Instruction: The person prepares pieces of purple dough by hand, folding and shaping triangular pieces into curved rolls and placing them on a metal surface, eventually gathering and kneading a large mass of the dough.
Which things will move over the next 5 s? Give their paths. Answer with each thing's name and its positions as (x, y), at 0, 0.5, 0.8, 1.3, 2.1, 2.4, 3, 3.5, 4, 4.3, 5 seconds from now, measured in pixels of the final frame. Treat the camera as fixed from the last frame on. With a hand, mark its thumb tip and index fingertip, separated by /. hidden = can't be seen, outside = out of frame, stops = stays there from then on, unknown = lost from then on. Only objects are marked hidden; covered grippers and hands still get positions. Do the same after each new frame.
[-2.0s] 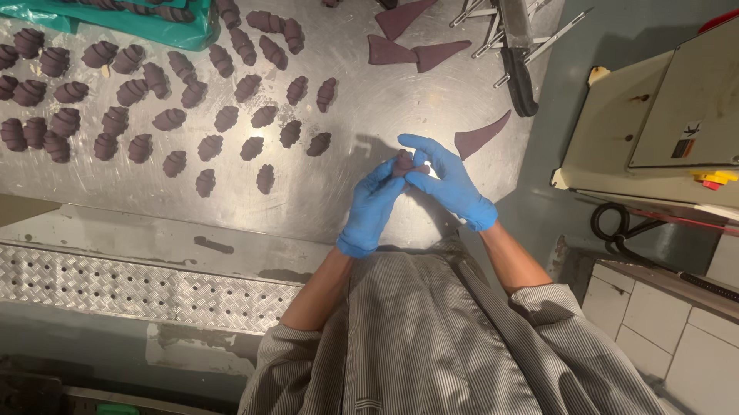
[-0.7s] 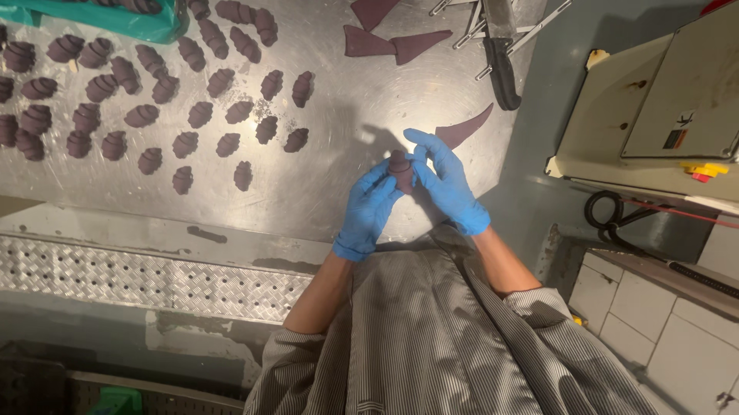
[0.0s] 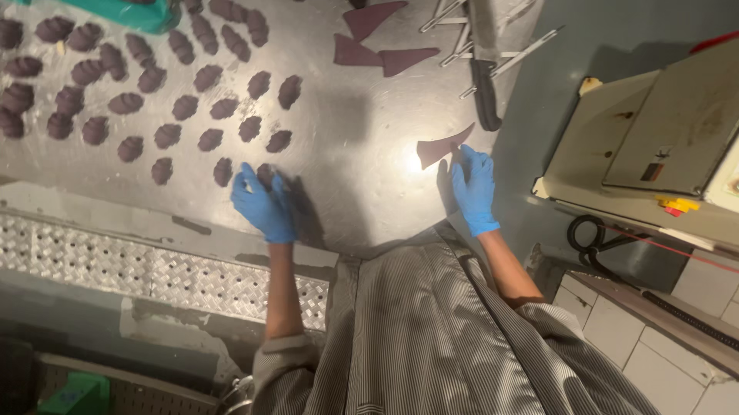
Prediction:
purple dough piece: (440, 148) (450, 131) (457, 138) (382, 177) (342, 173) (342, 170) (356, 171) (352, 172) stops
left hand: (278, 177)/(255, 169) (416, 145)/(416, 138) (432, 162)/(430, 156) (375, 201)/(377, 195) (395, 221)/(373, 194) (399, 228)/(379, 196) (362, 202)/(363, 191) (360, 195)/(359, 191) (370, 207)/(361, 194) (373, 198)/(364, 190) (370, 196)/(367, 188)
right hand: (456, 167)/(464, 147) (469, 170)/(472, 153) (460, 164)/(437, 169) (380, 156)/(368, 150) (344, 143)/(338, 145) (336, 111)/(328, 106) (389, 194)/(384, 184) (382, 192)/(383, 185) (383, 204)/(382, 191) (378, 196)/(385, 190) (377, 190)/(376, 185)

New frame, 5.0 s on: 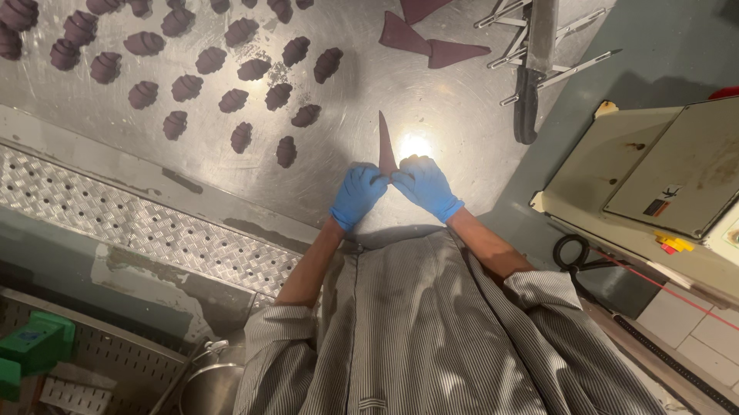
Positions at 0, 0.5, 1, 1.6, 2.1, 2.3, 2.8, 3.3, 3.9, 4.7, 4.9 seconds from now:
purple dough piece: (387, 158) (387, 157) (387, 157) (387, 151) (395, 146) (395, 149) (406, 150) (426, 155) (428, 155) (407, 144) (404, 145)
left hand: (385, 187)/(384, 178) (385, 181)/(384, 170) (384, 179)/(384, 161) (385, 166)/(383, 144) (382, 147)/(382, 133) (380, 151)/(378, 138) (413, 153)/(405, 145) (429, 168)/(424, 153) (432, 169)/(421, 154) (401, 150)/(397, 132) (396, 154)/(397, 135)
right hand: (394, 183)/(395, 178) (391, 184)/(390, 176) (392, 175)/(391, 165) (390, 168)/(390, 151) (378, 153)/(376, 114) (402, 140)/(404, 116) (415, 149)/(404, 134) (439, 168)/(428, 154) (440, 168)/(431, 149) (418, 155)/(402, 119) (416, 146)/(398, 122)

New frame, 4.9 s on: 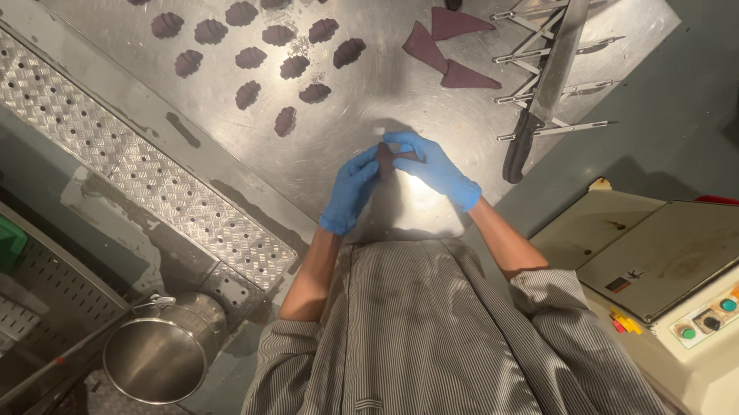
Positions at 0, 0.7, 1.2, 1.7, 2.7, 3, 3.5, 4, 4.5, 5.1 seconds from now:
purple dough piece: (387, 160) (396, 156) (394, 150) (394, 104) (362, 9) stops
purple dough piece: (424, 47) (424, 47) (424, 47) (424, 47) (395, 8) (393, 120) (395, 224) (389, 237) (382, 229) (365, 219)
left hand: (376, 166)/(383, 148) (384, 165)/(391, 140) (382, 155)/(394, 134) (387, 94)/(393, 77) (365, 157)/(362, 143) (398, 157)/(395, 161) (393, 202)/(387, 210) (388, 210)/(382, 215) (377, 206)/(373, 210) (347, 197)/(356, 193)
right hand: (396, 164)/(387, 136) (410, 159)/(398, 119) (408, 147)/(399, 109) (417, 85)/(419, 48) (404, 51)/(405, 36) (405, 132)/(405, 104) (397, 215)/(406, 182) (406, 211)/(408, 189) (401, 208)/(397, 196) (447, 186)/(436, 179)

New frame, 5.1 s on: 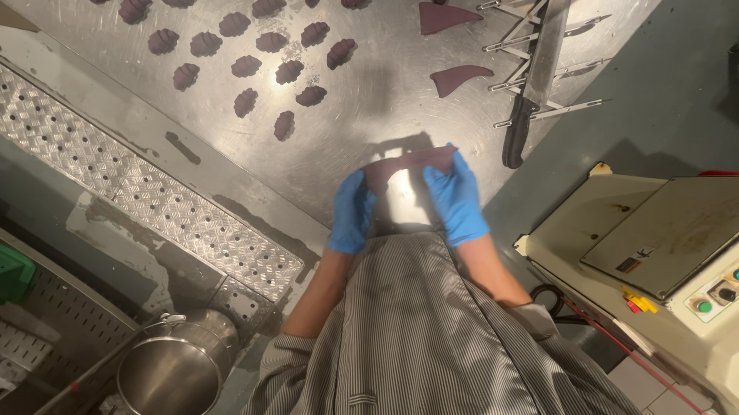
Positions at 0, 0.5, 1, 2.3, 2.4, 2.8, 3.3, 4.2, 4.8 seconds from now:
purple dough piece: (381, 173) (320, 183) (387, 179) (388, 159) (386, 159) (384, 150) (385, 156) (390, 160) (390, 161)
purple dough triangle: (430, 158) (551, 106) (447, 134) stops
left hand: (357, 175)/(366, 171) (312, 181)/(314, 169) (375, 184)/(378, 174) (411, 211)/(394, 181) (412, 212)/(394, 180) (412, 210)/(396, 178) (381, 193)/(371, 168) (380, 185)/(377, 179) (381, 193)/(376, 183)
right hand: (458, 153)/(445, 147) (519, 112)/(512, 105) (395, 161)/(377, 152) (385, 145)/(379, 142) (381, 137)/(375, 136) (373, 86)/(365, 90) (400, 176)/(398, 160) (402, 182)/(403, 177) (403, 191)/(403, 181)

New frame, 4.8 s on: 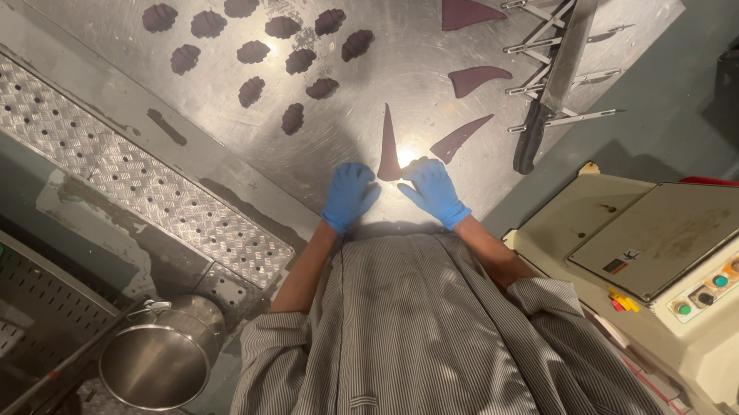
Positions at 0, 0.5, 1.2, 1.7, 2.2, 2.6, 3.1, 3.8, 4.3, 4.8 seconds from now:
purple dough piece: (389, 153) (389, 149) (389, 146) (388, 144) (387, 138) (388, 133) (385, 142) (394, 167) (399, 172) (400, 174)
left hand: (378, 186)/(373, 175) (388, 177)/(380, 167) (384, 174)/(389, 164) (385, 167)/(386, 150) (386, 157)/(387, 137) (390, 141)/(391, 119) (381, 154)/(388, 142) (392, 175)/(395, 151) stops
right hand: (401, 185)/(401, 175) (394, 177)/(402, 172) (395, 174)/(393, 167) (393, 166)/(392, 154) (393, 157)/(391, 143) (388, 151)/(398, 126) (387, 151)/(381, 124) (402, 172)/(400, 133) (409, 175)/(407, 137) (412, 169)/(410, 132)

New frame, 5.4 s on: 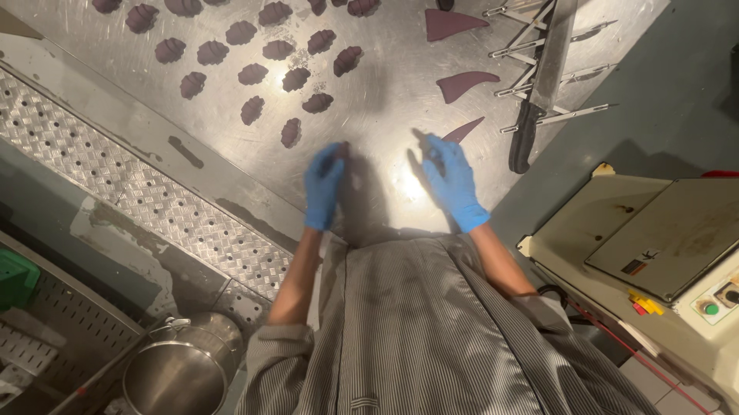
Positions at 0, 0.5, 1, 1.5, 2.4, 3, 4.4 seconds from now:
purple dough piece: (343, 151) (330, 138) stops
purple dough triangle: (461, 133) (461, 133) (453, 133) (453, 130) (402, 162) (399, 154) (410, 162)
left hand: (341, 164)/(339, 147) (411, 162)/(404, 136) (440, 153)/(427, 140) (438, 150)/(433, 143) (392, 195)/(386, 183) (417, 212)/(403, 178) (384, 186)/(392, 179)
right hand: (423, 164)/(427, 136) (477, 182)/(483, 170) (478, 188)/(481, 177) (465, 172)/(466, 159) (404, 152)/(396, 144) (401, 136)/(391, 133) (423, 190)/(424, 182)

